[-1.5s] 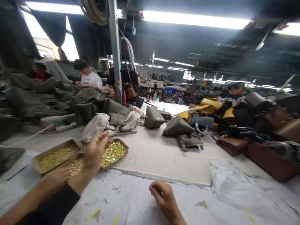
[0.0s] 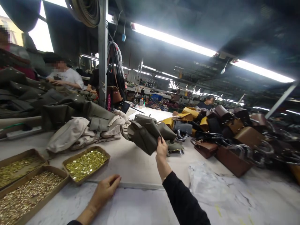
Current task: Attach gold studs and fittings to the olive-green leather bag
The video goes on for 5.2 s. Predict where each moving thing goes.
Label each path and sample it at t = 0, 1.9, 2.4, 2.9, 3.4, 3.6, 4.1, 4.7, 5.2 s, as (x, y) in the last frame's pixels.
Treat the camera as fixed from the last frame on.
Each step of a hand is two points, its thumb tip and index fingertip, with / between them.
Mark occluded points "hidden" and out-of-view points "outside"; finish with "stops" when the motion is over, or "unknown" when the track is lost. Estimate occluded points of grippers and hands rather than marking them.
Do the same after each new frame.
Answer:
olive-green leather bag: (145, 134) hidden (129, 210) outside outside outside outside outside outside
olive fabric zippered lining pouch: (175, 149) (177, 150) (164, 164) (136, 196) (136, 188) (137, 191) (139, 188) (138, 199) (137, 210)
right hand: (160, 136)/(159, 134) (172, 148)/(168, 146) unknown

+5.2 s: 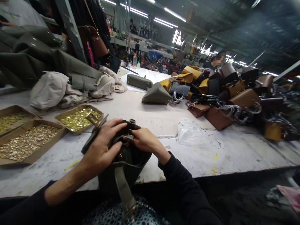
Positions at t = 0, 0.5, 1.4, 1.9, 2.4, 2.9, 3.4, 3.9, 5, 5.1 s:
olive-green leather bag: (123, 166) (119, 169) (107, 175) (96, 169) (100, 169) (99, 168) (98, 169) (96, 169) (101, 178) (102, 177)
olive fabric zippered lining pouch: (127, 150) (123, 152) (108, 156) (101, 157) (106, 162) (106, 161) (105, 161) (103, 161) (106, 167) (107, 166)
left hand: (123, 141)/(126, 124) (128, 138)/(130, 130) (109, 139)/(110, 142) (91, 144)/(97, 145) (96, 147)/(102, 150) (96, 147)/(101, 152) (95, 146)/(101, 150) (95, 146)/(100, 151) (106, 147)/(110, 146) (106, 147)/(111, 146)
right hand: (128, 138)/(128, 140) (132, 140)/(128, 132) (120, 136)/(118, 136) (98, 118)/(100, 124) (88, 124)/(90, 121) (87, 121)/(90, 119) (88, 123)/(91, 120) (88, 118)/(91, 117) (106, 148)/(106, 146) (106, 148)/(107, 145)

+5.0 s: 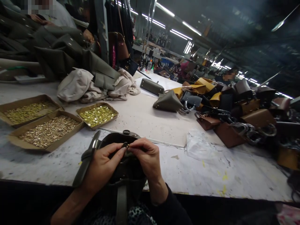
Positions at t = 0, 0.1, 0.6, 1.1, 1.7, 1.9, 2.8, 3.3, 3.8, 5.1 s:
olive-green leather bag: (121, 178) (121, 178) (122, 178) (122, 177) (123, 177) (123, 176) (123, 176) (125, 177) (126, 175) (128, 174)
olive fabric zippered lining pouch: (126, 167) (126, 167) (127, 167) (128, 167) (128, 167) (126, 166) (129, 161) (131, 162) stops
left hand: (127, 148)/(129, 147) (127, 148)/(129, 147) (128, 148)/(131, 146) (126, 148)/(129, 146) (131, 151)/(131, 146) (127, 146)/(127, 146) (125, 145)/(124, 144) (127, 145)/(126, 145) (134, 140)/(128, 140) (128, 138)/(122, 136)
right hand: (129, 148)/(130, 147) (129, 149)/(130, 146) (127, 149)/(130, 146) (127, 149)/(130, 147) (131, 147)/(131, 148) (134, 143)/(132, 139) (130, 137)/(126, 135) (130, 136)/(125, 130) (130, 127)/(126, 126) (126, 131)/(123, 131)

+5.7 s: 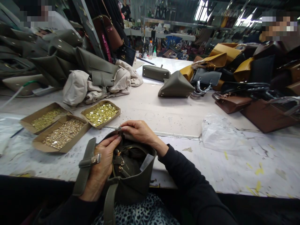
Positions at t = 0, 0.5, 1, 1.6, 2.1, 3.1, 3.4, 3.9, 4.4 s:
olive-green leather bag: (129, 174) (129, 175) (129, 175) (128, 174) (128, 175) (127, 176) (127, 175) (123, 173) (120, 176)
left hand: (123, 137)/(119, 135) (123, 137)/(119, 135) (121, 138)/(119, 137) (121, 139)/(117, 137) (121, 138)/(118, 137) (121, 137)/(123, 133) (122, 136)/(123, 132) (121, 139)/(124, 133) (119, 152)/(120, 146)
right hand: (122, 128)/(118, 130) (121, 130)/(117, 131) (120, 131)/(117, 131) (120, 131)/(116, 132) (119, 133)/(116, 133) (123, 138)/(121, 132) (128, 134)/(125, 129) (129, 137)/(124, 135) (127, 156)/(115, 155)

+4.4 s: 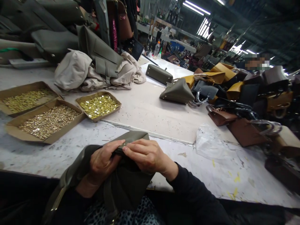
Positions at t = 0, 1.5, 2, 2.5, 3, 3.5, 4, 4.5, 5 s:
olive-green leather bag: (123, 176) hidden hidden hidden (121, 181) (138, 193) (152, 189) (143, 188) (137, 191)
olive fabric zippered lining pouch: hidden hidden hidden hidden (123, 180) (135, 206) (150, 203) (139, 204) (133, 206)
right hand: (132, 155)/(121, 153) (55, 126)/(59, 124) (55, 129)/(59, 126) (52, 116)/(46, 118) (122, 133)/(120, 127) (136, 157)/(134, 160) (139, 163)/(138, 167) (135, 166)/(132, 171) (130, 165)/(125, 171)

